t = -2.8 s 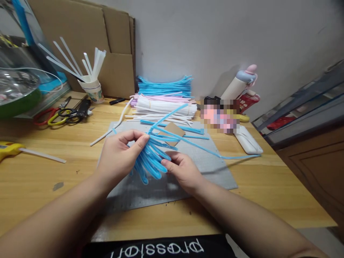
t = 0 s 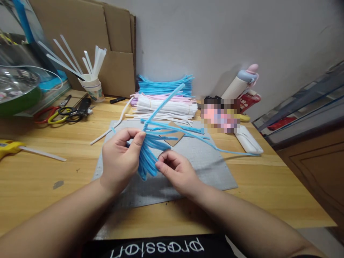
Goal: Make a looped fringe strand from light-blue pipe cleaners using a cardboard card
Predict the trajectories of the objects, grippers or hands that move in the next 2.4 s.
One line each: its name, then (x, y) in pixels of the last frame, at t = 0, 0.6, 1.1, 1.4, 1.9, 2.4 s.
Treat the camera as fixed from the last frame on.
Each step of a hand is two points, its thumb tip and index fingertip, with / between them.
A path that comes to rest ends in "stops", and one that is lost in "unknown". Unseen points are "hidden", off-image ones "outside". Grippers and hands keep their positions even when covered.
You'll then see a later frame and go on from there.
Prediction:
light-blue looped pipe cleaner fringe: (149, 149) (156, 149) (154, 149) (153, 149) (152, 148) (149, 147)
left hand: (144, 134)/(144, 138) (152, 143)/(152, 145) (148, 139)/(149, 141) (146, 137)/(147, 140) (144, 135)/(145, 137) (143, 132)/(143, 135)
right hand: (155, 165)/(160, 167) (155, 159)/(153, 155) (160, 160)/(153, 158) (162, 160)/(152, 155) (163, 160)/(158, 153) (158, 164)/(156, 160)

